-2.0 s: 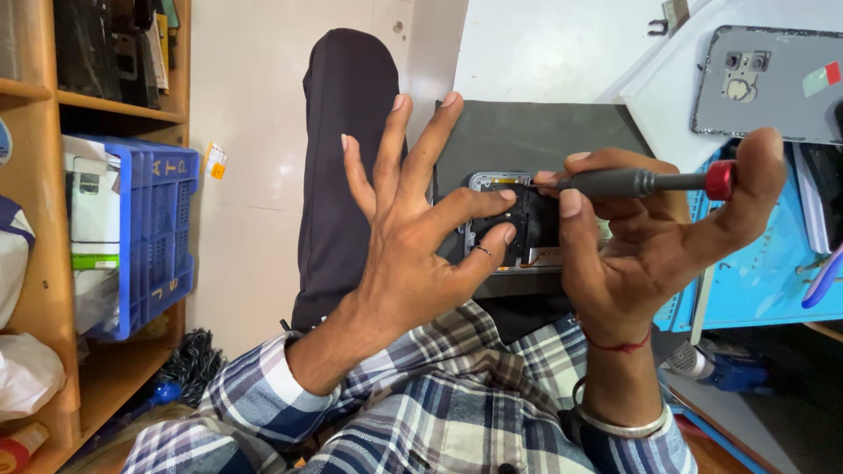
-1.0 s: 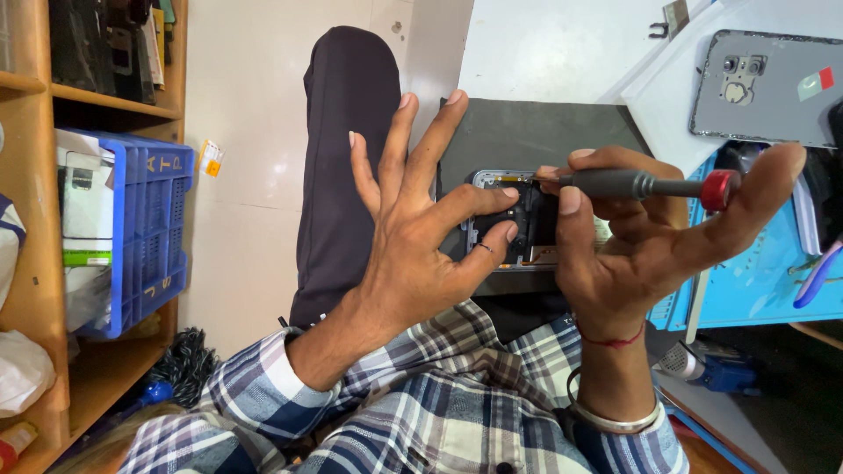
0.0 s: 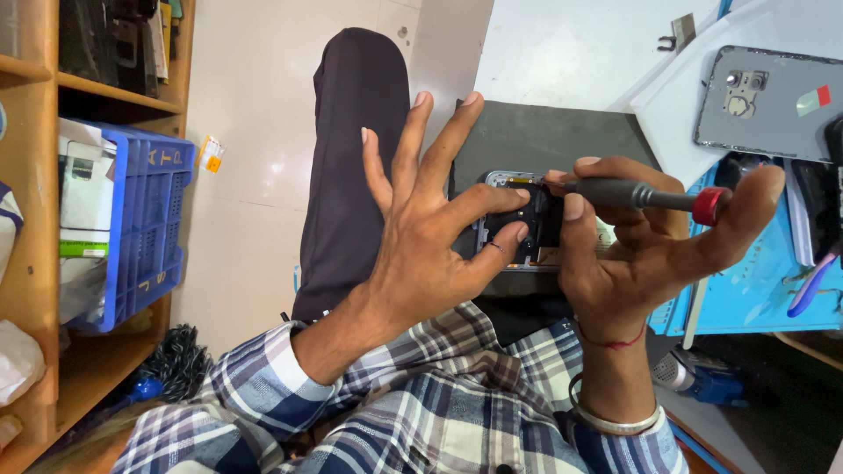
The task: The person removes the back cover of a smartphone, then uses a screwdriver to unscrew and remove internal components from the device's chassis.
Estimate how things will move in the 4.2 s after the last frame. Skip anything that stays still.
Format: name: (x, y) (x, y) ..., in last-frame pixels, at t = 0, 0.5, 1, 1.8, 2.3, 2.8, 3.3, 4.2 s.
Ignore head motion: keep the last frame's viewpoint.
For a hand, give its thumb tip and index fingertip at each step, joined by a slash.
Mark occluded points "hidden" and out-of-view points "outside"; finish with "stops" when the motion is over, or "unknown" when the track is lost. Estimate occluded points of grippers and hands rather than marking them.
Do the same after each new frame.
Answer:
grey precision screwdriver with red cap: (632, 195) (602, 176) (602, 180) (624, 179) (622, 170) (638, 163) (702, 230) (767, 297)
left hand: (518, 233)/(517, 214) (519, 236)/(513, 217) (517, 237)/(512, 218) (521, 237)/(518, 216) (520, 236)/(514, 214) (508, 219)/(502, 195) (489, 210)/(472, 199) (493, 209)/(485, 199)
right hand: (574, 202)/(739, 208) (580, 186)/(658, 133) (567, 190)/(642, 159) (568, 179)/(648, 142) (572, 173)/(637, 143) (586, 165)/(667, 109) (563, 192)/(628, 126) (750, 272)/(754, 264)

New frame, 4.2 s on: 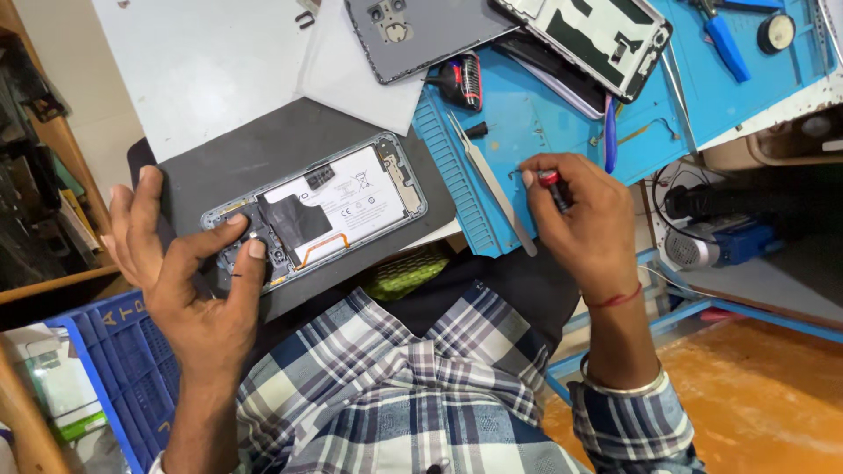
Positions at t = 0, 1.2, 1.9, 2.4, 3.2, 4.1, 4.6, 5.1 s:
grey precision screwdriver with red cap: (557, 191) (571, 160) (364, 230) (320, 235) (344, 215) (322, 132) (305, 173) (298, 182)
left hand: (260, 247)/(244, 244) (276, 254)/(269, 234) (305, 258)/(278, 235) stops
right hand: (531, 177)/(531, 168) (545, 152)/(561, 157) (354, 229)/(340, 218) (319, 234)/(292, 229) (328, 201)/(289, 168) (309, 181)/(369, 66) (322, 208)/(317, 159) (316, 214)/(300, 161)

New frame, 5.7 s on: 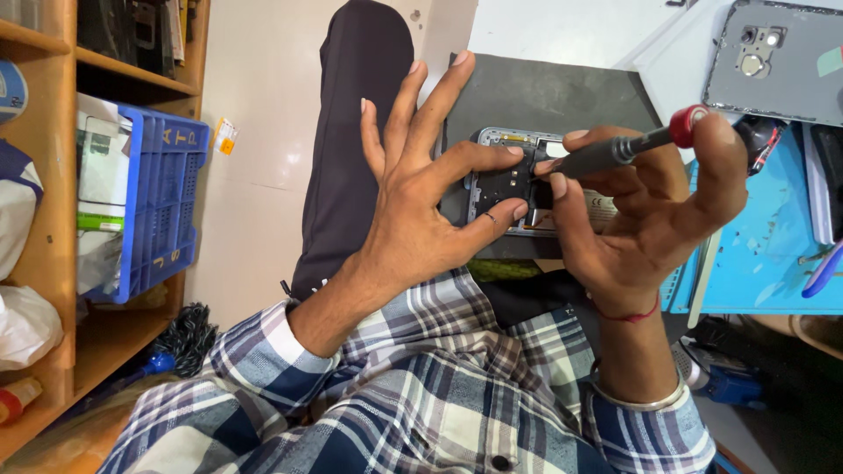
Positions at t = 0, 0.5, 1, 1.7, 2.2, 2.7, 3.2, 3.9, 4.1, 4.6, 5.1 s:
grey precision screwdriver with red cap: (614, 153) (612, 185) (580, 201) (594, 183) (585, 177) (618, 183) (795, 194) (767, 271) (776, 273) (655, 268) (563, 247)
left hand: (521, 211)/(512, 173) (520, 215)/(507, 175) (517, 213)/(505, 176) (520, 213)/(512, 176) (521, 211)/(512, 175) (524, 209)/(510, 169) (511, 202)/(501, 159) (525, 200)/(512, 148) (519, 202)/(520, 164) (518, 213)/(525, 167) (502, 210)/(515, 161)
right hand: (564, 182)/(702, 146) (609, 194)/(712, 174) (596, 211)/(632, 185) (547, 206)/(592, 154) (550, 182)/(622, 146) (566, 195)/(590, 145) (710, 215)/outside (728, 246)/(737, 240) (751, 255)/(757, 261) (630, 237)/(636, 243) (541, 212)/(546, 208)

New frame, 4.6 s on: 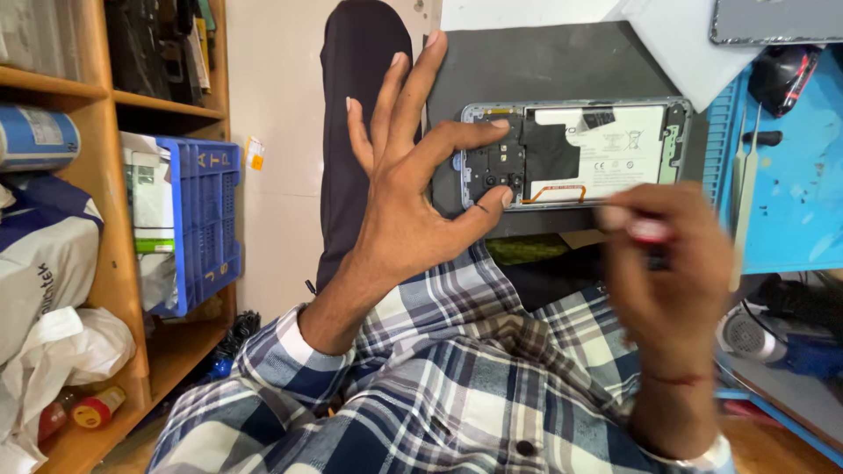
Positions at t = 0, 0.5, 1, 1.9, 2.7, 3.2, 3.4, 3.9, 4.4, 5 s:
grey precision screwdriver with red cap: (651, 241) (546, 229) (542, 229) (556, 235) (533, 234) (545, 260) (606, 227) (657, 208) (672, 205) (602, 217)
left hand: (499, 198)/(498, 150) (479, 197)/(485, 146) (478, 201)/(484, 152) (482, 195)/(490, 144) (476, 199)/(487, 149) (475, 198)/(485, 151) (476, 199)/(486, 152) (497, 221)/(487, 151) stops
right hand: (622, 211)/(628, 216) (521, 195)/(523, 190) (508, 201)/(515, 187) (517, 197)/(529, 202) (508, 201)/(515, 193) (516, 211)/(523, 208) (584, 225)/(624, 161) (640, 214)/(764, 191) (609, 205)/(779, 217) (552, 221)/(702, 229)

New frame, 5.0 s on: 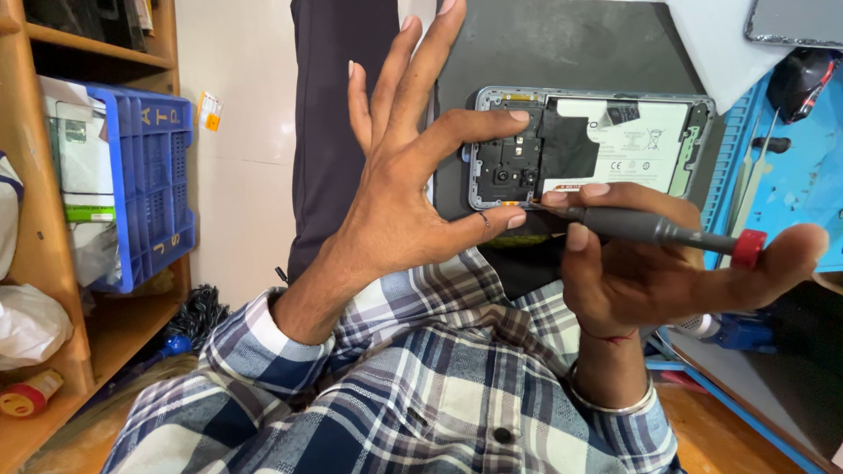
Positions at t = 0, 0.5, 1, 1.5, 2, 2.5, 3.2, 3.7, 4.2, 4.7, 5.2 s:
grey precision screwdriver with red cap: (645, 228) (648, 223) (649, 224) (645, 213) (647, 222) (646, 223) (631, 241) (642, 227) (644, 226) (652, 221) (655, 220)
right hand: (576, 224)/(782, 257) (578, 212)/(770, 258) (577, 214)/(780, 256) (573, 212)/(782, 247) (579, 213)/(770, 257) (578, 216)/(777, 261) (560, 222)/(762, 290) (573, 217)/(767, 278) (574, 215)/(760, 274) (589, 203)/(787, 242) (590, 213)/(784, 259)

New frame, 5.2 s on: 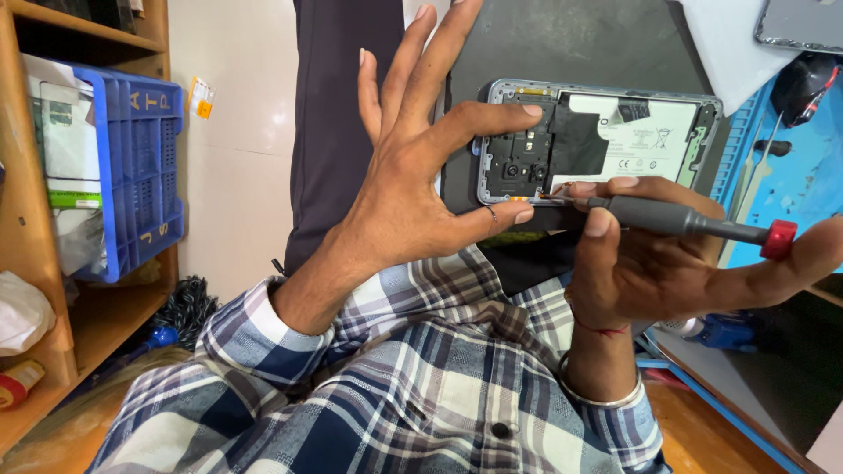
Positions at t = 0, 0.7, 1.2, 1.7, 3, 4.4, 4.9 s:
grey precision screwdriver with red cap: (669, 219) (663, 216) (666, 216) (664, 218) (653, 217) (551, 255) (558, 238)
right hand: (601, 210)/(801, 261) (589, 211)/(799, 256) (593, 212)/(798, 259) (589, 213)/(799, 262) (577, 210)/(790, 256) (538, 221)/(547, 194) (544, 224)/(548, 207)

